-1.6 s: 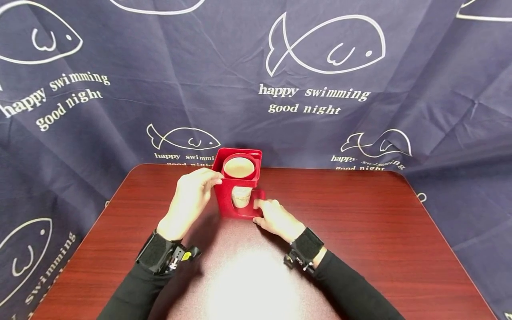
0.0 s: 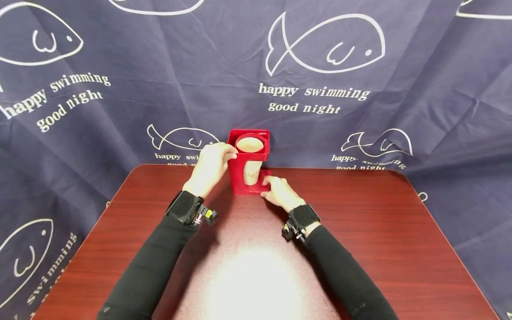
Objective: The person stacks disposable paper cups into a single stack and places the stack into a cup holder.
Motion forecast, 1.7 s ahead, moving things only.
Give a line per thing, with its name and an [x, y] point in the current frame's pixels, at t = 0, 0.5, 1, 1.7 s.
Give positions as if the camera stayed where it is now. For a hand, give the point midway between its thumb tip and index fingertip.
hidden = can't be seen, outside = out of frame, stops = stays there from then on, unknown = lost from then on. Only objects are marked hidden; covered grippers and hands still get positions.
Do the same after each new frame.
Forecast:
left hand: [232, 154] [234, 151] [235, 150] [228, 203]
right hand: [260, 191] [261, 187] [262, 186] [279, 210]

